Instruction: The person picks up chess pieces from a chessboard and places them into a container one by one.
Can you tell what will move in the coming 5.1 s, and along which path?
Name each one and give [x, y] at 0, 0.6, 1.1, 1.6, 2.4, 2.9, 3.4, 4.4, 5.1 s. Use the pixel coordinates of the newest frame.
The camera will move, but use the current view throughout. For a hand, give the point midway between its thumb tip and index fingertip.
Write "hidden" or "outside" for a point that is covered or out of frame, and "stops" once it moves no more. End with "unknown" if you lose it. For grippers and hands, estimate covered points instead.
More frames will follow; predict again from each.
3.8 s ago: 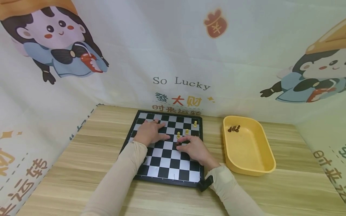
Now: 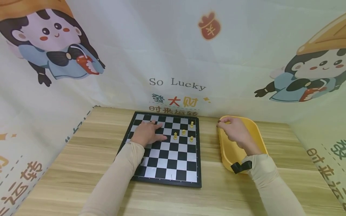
dark brown chess piece: [219, 122] [229, 118] [227, 124] [225, 130] [224, 135] stops
right hand: [211, 123] [220, 119] [219, 125] [218, 130] [219, 130] [215, 125] [201, 126] [185, 133] [185, 137]

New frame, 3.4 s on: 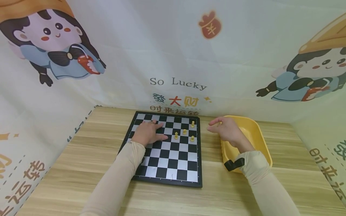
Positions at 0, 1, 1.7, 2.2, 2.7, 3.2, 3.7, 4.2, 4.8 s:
yellow chess piece: [192, 139] [192, 139] [193, 138] [193, 138] [192, 137] [199, 130] [207, 128] [222, 127] [229, 128]
right hand: [202, 125] [186, 132] [186, 137] [186, 136] [185, 136] [191, 130] [200, 128] [214, 126] [223, 126]

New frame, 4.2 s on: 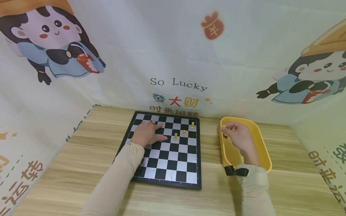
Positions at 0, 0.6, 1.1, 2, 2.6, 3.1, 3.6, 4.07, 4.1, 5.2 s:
yellow chess piece: [222, 128] [229, 129] [232, 131] [230, 134] stops
right hand: [214, 127] [223, 127] [225, 129] [223, 132] [224, 133] [222, 128] [212, 120] [204, 118] [203, 117] [190, 118]

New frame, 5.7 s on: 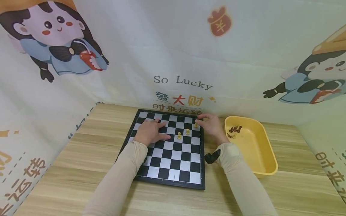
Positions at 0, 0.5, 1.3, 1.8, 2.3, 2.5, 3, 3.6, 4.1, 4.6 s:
yellow chess piece: [196, 125] [196, 125] [197, 123] [196, 123] [198, 118] [198, 117] [204, 112] [217, 110] [229, 113] [236, 122]
right hand: [191, 118] [190, 120] [189, 122] [189, 122] [191, 119] [191, 118] [197, 113] [208, 112] [219, 115] [225, 123]

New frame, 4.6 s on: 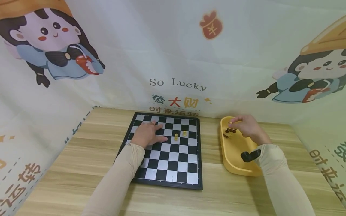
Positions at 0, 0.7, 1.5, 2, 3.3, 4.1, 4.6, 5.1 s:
yellow chess piece: [231, 122] [233, 129] [232, 133] stops
right hand: [221, 124] [224, 129] [225, 130] [221, 124] [182, 123] [179, 128] [178, 131] [178, 131]

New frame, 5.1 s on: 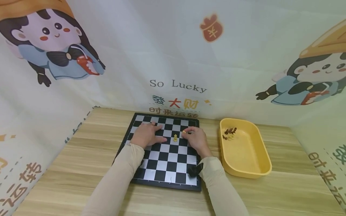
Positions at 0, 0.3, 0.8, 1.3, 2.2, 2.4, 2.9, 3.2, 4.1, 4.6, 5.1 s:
yellow chess piece: [184, 132] [184, 131] [185, 129] [193, 125] [213, 118] [220, 117] [228, 119] [232, 123] [236, 130] [235, 132] [233, 134]
right hand: [178, 131] [178, 131] [179, 128] [187, 126] [205, 119] [210, 118] [220, 120] [224, 124] [230, 130] [230, 130] [222, 125]

